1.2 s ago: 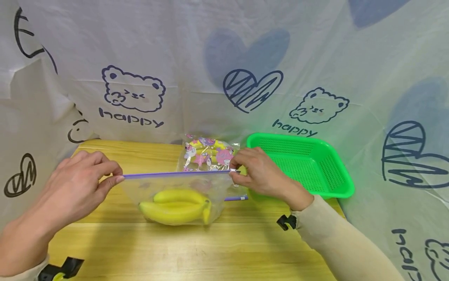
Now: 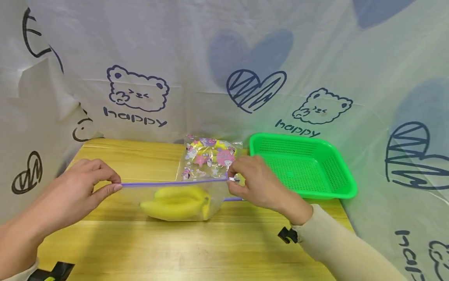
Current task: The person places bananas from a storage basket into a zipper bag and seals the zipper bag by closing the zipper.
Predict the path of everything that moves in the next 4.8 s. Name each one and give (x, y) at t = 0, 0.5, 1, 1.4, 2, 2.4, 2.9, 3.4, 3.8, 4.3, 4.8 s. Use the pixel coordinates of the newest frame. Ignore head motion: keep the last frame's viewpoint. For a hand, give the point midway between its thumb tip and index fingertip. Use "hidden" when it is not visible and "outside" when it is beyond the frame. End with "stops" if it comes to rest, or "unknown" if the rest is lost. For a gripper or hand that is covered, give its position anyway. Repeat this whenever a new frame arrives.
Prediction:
cartoon-printed zipper bag with bananas: (177, 201) (177, 220) (178, 238) (183, 237) (177, 239) (150, 230) (139, 225) (122, 206) (128, 185) (136, 172) (138, 173)
cartoon-printed zipper bag with bananas: (210, 163) (210, 163) (210, 163) (210, 163) (210, 163) (210, 163) (210, 163) (216, 171) stops
left hand: (124, 186) (119, 242) (144, 241) (181, 225) (173, 229) (152, 214) (167, 216) (146, 198) (153, 178) (163, 168) (165, 171)
right hand: (229, 179) (229, 229) (220, 246) (204, 220) (189, 224) (166, 210) (184, 190) (212, 185) (210, 188) stops

